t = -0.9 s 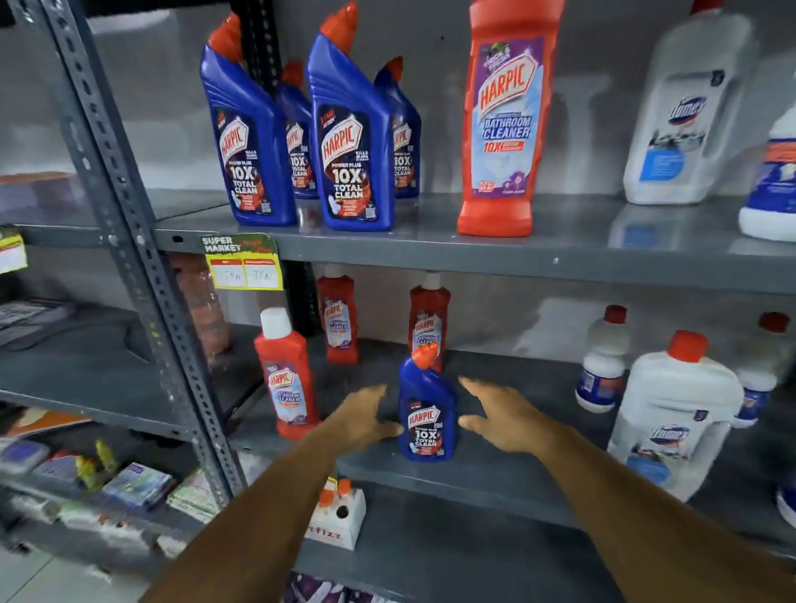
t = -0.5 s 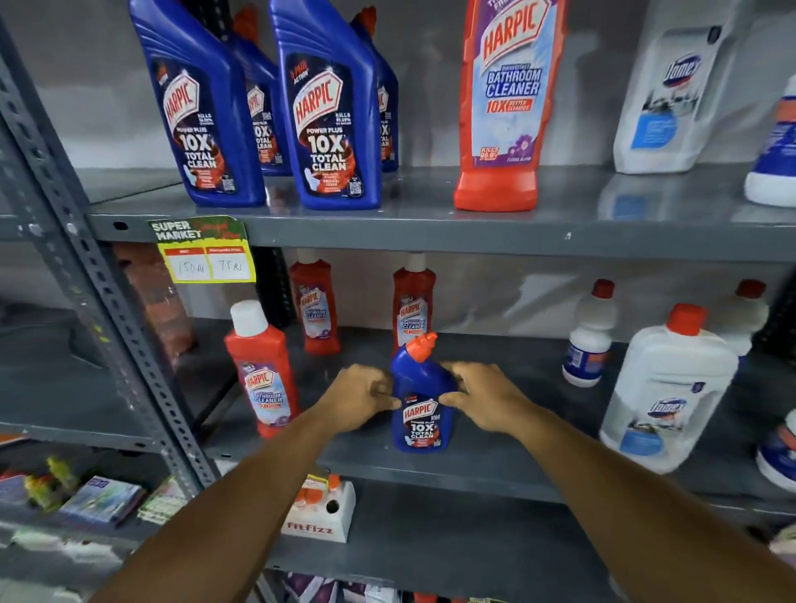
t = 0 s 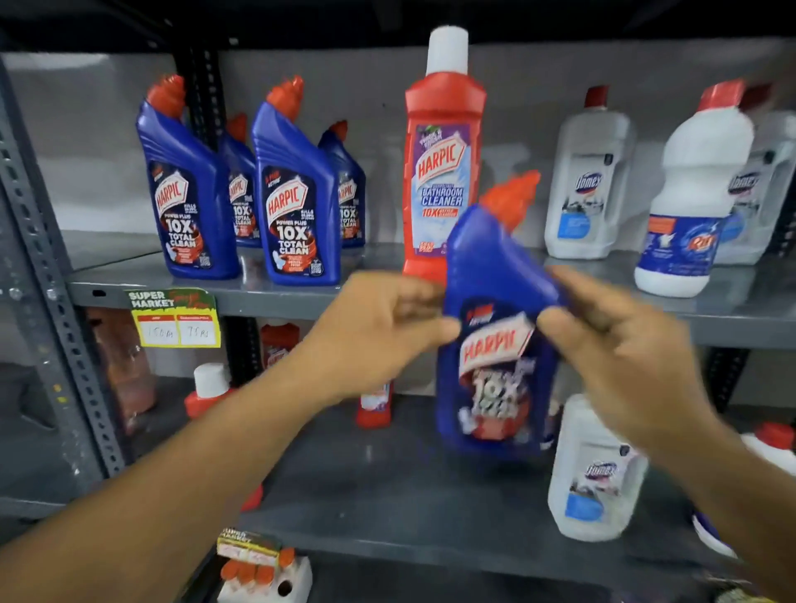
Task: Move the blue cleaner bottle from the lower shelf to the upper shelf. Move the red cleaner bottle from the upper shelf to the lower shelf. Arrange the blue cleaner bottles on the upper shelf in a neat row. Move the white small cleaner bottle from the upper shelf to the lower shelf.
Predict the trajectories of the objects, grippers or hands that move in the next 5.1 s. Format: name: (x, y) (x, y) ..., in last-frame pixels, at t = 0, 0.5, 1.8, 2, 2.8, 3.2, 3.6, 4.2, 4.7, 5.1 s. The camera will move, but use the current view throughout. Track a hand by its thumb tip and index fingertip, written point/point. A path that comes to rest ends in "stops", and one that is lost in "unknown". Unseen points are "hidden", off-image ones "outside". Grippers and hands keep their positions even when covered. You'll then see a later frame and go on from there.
blue Harpic toilet cleaner bottle: (495, 333) (553, 207) (551, 203) (551, 203) (551, 203) (551, 203) (546, 204) (456, 202) stops
red Harpic bathroom cleaner bottle: (442, 168) (442, 168) (407, 214) (384, 388) (361, 450) (370, 444) stops
left hand: (462, 318)/(481, 299) (517, 200)/(522, 204) (360, 301)/(384, 288) (349, 434)/(367, 415) (331, 469)/(337, 452) (489, 292)/(477, 239) (508, 203)/(531, 222) (448, 192)/(449, 195) (698, 270)/(672, 246) (710, 278)/(658, 241)
right hand: (550, 301)/(550, 253) (590, 176)/(590, 155) (390, 70)/(405, 76) (367, 295)/(365, 264) (355, 399)/(358, 353) (562, 190)/(570, 140) (566, 130)/(547, 160) (496, 134)/(494, 141) (734, 102)/(764, 76) (708, 91)/(705, 102)

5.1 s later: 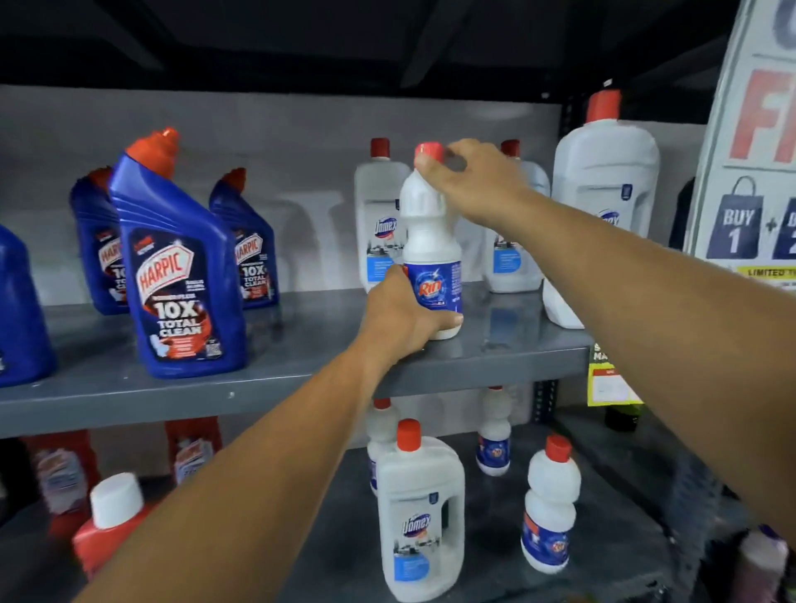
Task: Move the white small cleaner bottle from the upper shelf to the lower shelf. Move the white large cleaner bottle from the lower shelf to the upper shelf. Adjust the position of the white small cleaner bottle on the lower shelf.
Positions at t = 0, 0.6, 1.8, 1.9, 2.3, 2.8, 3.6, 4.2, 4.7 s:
small white Rin bottle with red cap: (432, 242) (340, 519) (331, 561) (331, 561) (331, 561) (331, 561) (331, 561) (387, 541) (413, 537)
large white Domex bottle with red cap: (420, 513) (420, 513) (420, 511) (420, 514) (480, 531) (462, 180) (429, 213) stops
left hand: (462, 320)/(423, 287) outside/(327, 517) outside/(404, 546) (430, 602)/(403, 546) outside/(455, 553) (475, 316)/(450, 278) (341, 517)/(324, 509) outside/(377, 574) outside/(396, 578)
right hand: (417, 151)/(436, 159) (317, 483)/(345, 427) (412, 495)/(410, 440) (415, 501)/(411, 447) (504, 498)/(466, 425) (491, 55)/(469, 56) (447, 349)/(435, 302) (379, 484)/(366, 465) (403, 483)/(395, 461)

